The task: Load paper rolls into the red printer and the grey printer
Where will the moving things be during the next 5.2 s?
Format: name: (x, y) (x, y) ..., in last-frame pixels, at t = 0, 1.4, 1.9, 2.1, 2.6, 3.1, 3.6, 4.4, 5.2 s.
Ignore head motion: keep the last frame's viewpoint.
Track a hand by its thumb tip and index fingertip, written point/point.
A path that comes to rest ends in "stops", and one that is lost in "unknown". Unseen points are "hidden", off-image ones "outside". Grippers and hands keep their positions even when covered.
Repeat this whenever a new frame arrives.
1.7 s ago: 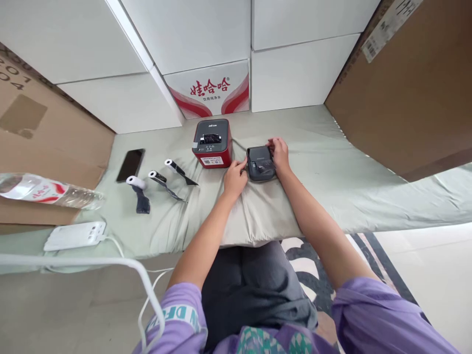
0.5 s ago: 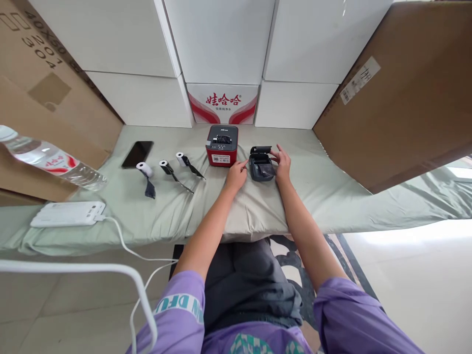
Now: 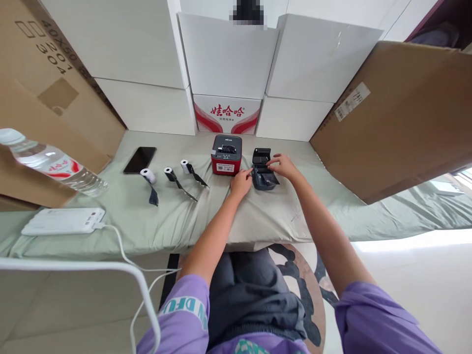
white paper roll with black tail: (148, 176) (148, 176) (143, 176) (143, 165) (273, 152) (265, 160) (254, 163) (254, 160) (254, 158)
left hand: (248, 177)/(253, 169) (249, 175)/(253, 169) (249, 175)/(254, 169) (249, 175)/(253, 170) (249, 176)/(253, 170) (251, 173)/(252, 165) (251, 167)/(248, 159) (246, 164)/(243, 160) (243, 164)/(238, 160)
right hand: (267, 168)/(266, 166) (158, 181)/(146, 179) (149, 175)/(136, 178) (148, 170)/(127, 169) (269, 152)/(274, 147) (263, 162)/(266, 153) (257, 163)/(255, 158) (264, 159)/(261, 158) (273, 154)/(268, 153)

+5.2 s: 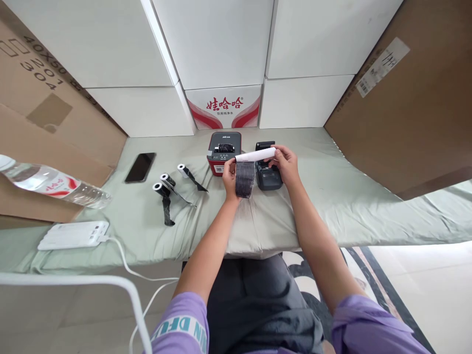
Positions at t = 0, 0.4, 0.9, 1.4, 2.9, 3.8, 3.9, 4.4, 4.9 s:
white paper roll with black tail: (255, 155) (262, 160) (258, 165) (253, 170) (245, 172) (247, 173) (246, 177) (247, 175) (250, 179)
left hand: (242, 163)/(237, 159) (243, 162)/(248, 167) (261, 175)/(258, 168) (261, 171)/(255, 163) (256, 170)/(250, 166) (248, 170)/(250, 170) (246, 173)/(249, 170) (256, 173)/(255, 167) (249, 184)/(259, 167)
right hand: (275, 149)/(271, 147) (280, 146)/(274, 143) (267, 156)/(261, 150) (258, 164)/(254, 157) (246, 174)/(238, 159) (259, 161)/(253, 147) (273, 153)/(267, 141) (295, 148)/(286, 145) (295, 149)/(287, 149)

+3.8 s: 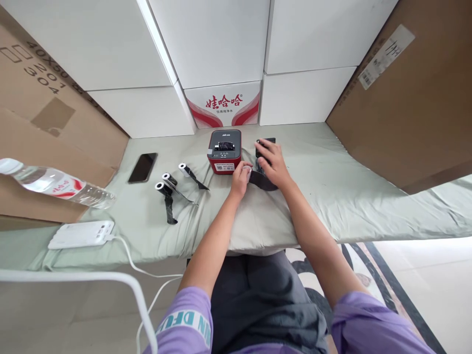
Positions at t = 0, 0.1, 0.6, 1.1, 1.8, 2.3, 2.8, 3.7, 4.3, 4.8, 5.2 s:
small grey printer with hinged lid: (265, 162) (265, 162) (265, 162) (265, 162) (265, 162) (265, 162) (265, 162) (265, 162) (270, 168) (269, 171) (270, 172)
white paper roll with black tail: (247, 171) (246, 175) (248, 173) (250, 177) (249, 175) (248, 162) (265, 133) (271, 157) (268, 163) hidden hidden
left hand: (248, 168)/(251, 168) (246, 170)/(250, 167) (257, 171)/(255, 164) (250, 182)/(259, 164) (252, 180)/(255, 160) (251, 161)/(252, 150) (265, 121)/(274, 126) (273, 162)/(273, 156) (276, 144)/(276, 143) (267, 145)/(267, 144) (266, 169)/(260, 166)
right hand: (259, 159)/(252, 145) (273, 150)/(266, 138) (295, 144)/(287, 141) (295, 146)/(287, 145) (295, 145)/(290, 147) (293, 146)/(289, 148) (291, 146)/(287, 148) (290, 147)/(287, 148) (289, 147)/(286, 148) (287, 146)/(286, 149) (275, 156)/(271, 149)

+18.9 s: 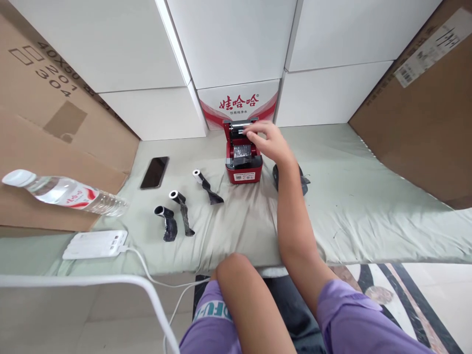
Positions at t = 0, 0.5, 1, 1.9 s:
red printer with dark grey lid: (243, 155) (242, 158) (251, 161) (243, 160)
right hand: (247, 135)/(245, 135) (251, 131)/(244, 131) (259, 137)/(251, 131) (257, 141)/(254, 131)

